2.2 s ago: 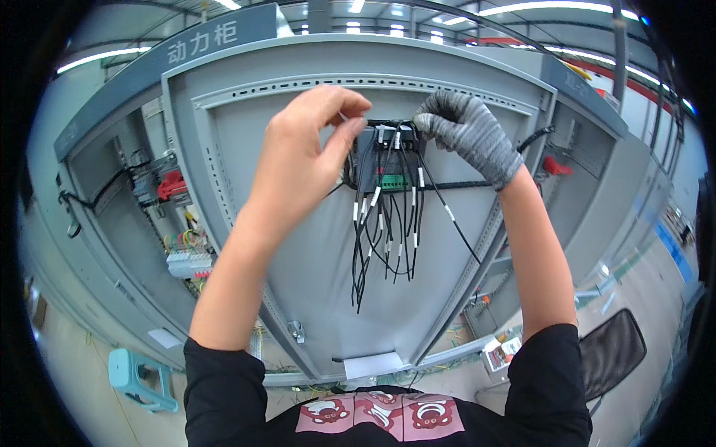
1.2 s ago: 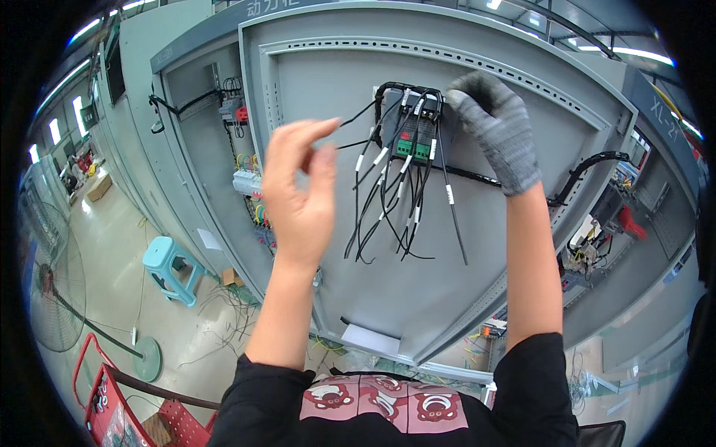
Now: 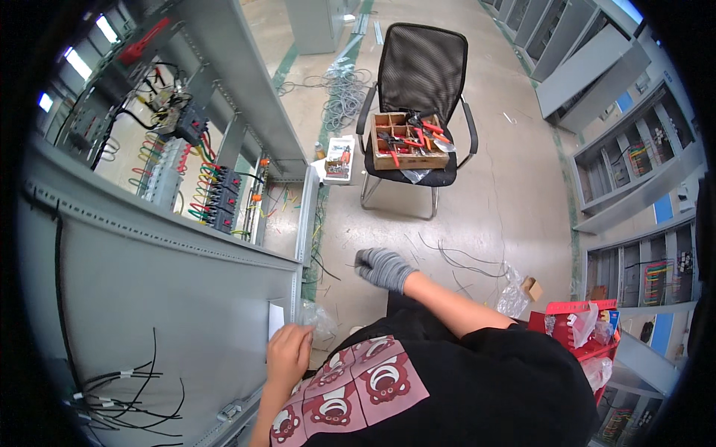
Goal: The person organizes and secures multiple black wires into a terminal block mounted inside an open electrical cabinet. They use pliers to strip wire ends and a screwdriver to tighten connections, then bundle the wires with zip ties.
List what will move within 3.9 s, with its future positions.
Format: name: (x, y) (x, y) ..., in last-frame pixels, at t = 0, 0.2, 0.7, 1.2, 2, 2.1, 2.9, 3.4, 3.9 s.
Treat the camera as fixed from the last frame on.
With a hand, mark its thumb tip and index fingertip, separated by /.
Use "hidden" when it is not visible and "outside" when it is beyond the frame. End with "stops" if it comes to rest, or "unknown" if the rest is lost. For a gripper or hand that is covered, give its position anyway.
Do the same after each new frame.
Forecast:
left hand: (307, 337)/(309, 331) (318, 291)/(320, 285) (383, 224)/(383, 218) (388, 210)/(385, 206) (297, 320)/(291, 316) (294, 342)/(288, 338) (282, 376)/(273, 375) (122, 423)/(106, 423) (308, 431)/(303, 435)
right hand: (359, 269)/(359, 263) (390, 228)/(391, 226) (437, 187)/(438, 190) (427, 218)/(431, 220) (219, 239)/(218, 239) (214, 283)/(213, 283) (190, 343)/(190, 345) unknown

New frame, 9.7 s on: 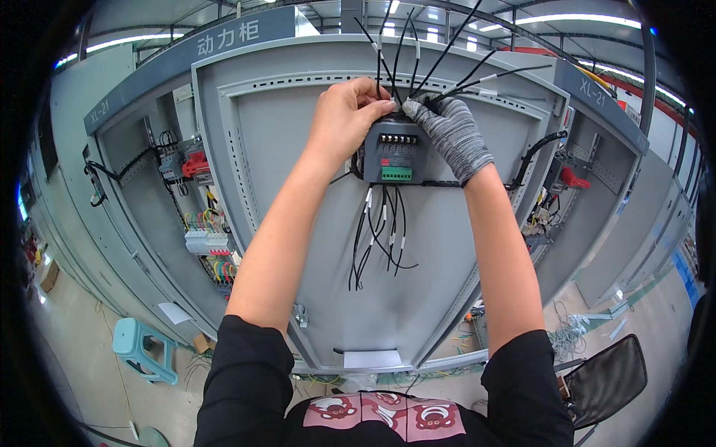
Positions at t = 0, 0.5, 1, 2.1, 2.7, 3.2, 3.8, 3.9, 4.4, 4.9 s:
bundle of black wires with white labels: (403, 101) (400, 97) (383, 110) (387, 114) (394, 143) (386, 144) (386, 148) (386, 147) (391, 150) (395, 149)
left hand: (387, 105)/(384, 100) (377, 115)/(383, 101) (368, 117)/(378, 106) (372, 115)/(380, 106) (368, 124)/(384, 118) (434, 236)/(432, 210) (427, 215)/(413, 189) (424, 215)/(413, 191) (413, 218)/(407, 195) (401, 222)/(400, 189)
right hand: (406, 101)/(408, 105) (403, 99)/(411, 101) (393, 109)/(409, 108) (373, 132)/(380, 121) (415, 145)/(408, 149) (405, 160)/(411, 160) (401, 159)/(401, 165) (397, 158)/(394, 161) (408, 156)/(402, 164) (413, 161)/(410, 173)

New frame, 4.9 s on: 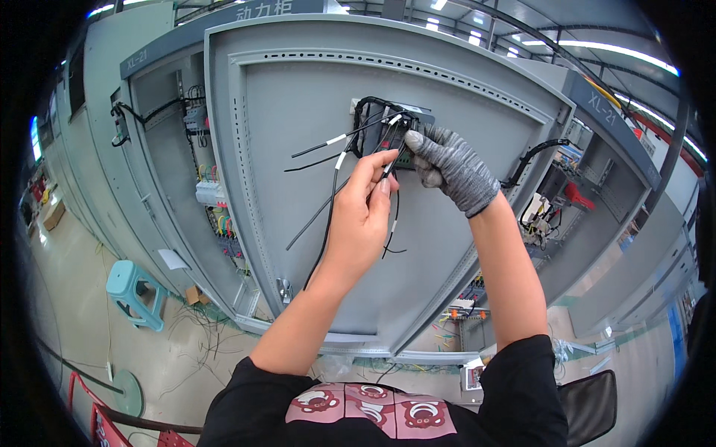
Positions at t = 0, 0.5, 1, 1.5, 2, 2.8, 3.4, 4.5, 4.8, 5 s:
bundle of black wires with white labels: (394, 123) (399, 122) (401, 124) (402, 122) (405, 123) (412, 110) (409, 113) (403, 100) stops
left hand: (387, 186)/(392, 158) (415, 194)/(413, 165) (412, 197)/(411, 166) (417, 196)/(414, 165) (427, 205)/(420, 167) (392, 102)/(401, 94) (395, 108)/(399, 97) (400, 93)/(400, 91) (388, 100)/(397, 98) (382, 105)/(391, 93)
right hand: (409, 136)/(406, 148) (417, 131)/(420, 145) (407, 137)/(413, 130) (422, 132)/(430, 130) (417, 133)/(423, 125) (435, 86)/(427, 75) (424, 97)/(415, 96) (411, 94)/(411, 91) (421, 98)/(409, 94) (419, 98)/(413, 97)

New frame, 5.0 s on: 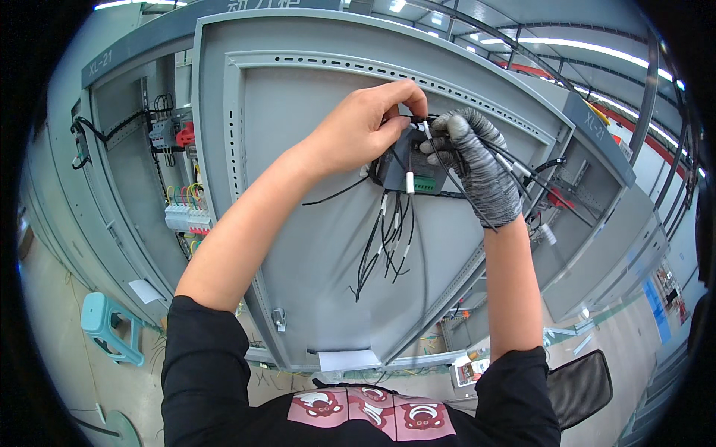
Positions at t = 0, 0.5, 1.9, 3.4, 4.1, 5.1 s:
left hand: (406, 127)/(417, 116) (418, 135)/(420, 115) (409, 126)/(414, 121) (408, 120)/(411, 117) (396, 123)/(397, 117) (399, 123)/(397, 117)
right hand: (449, 123)/(438, 121) (452, 120)/(448, 107) (448, 117)/(427, 111) (406, 366)/(389, 344) (367, 372)/(331, 355) (365, 362)/(322, 381)

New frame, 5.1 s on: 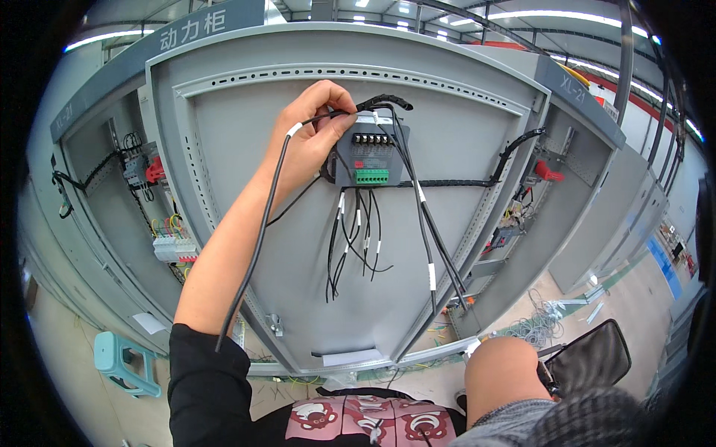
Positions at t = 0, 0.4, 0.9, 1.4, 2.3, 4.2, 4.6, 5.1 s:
right hand: (298, 401)/(264, 416) (280, 428)/outside (325, 361)/(316, 380) (361, 378)/(350, 369) (409, 144)/(412, 113) (382, 117)/(388, 111) (353, 124)/(369, 116) (383, 89)/(369, 79)

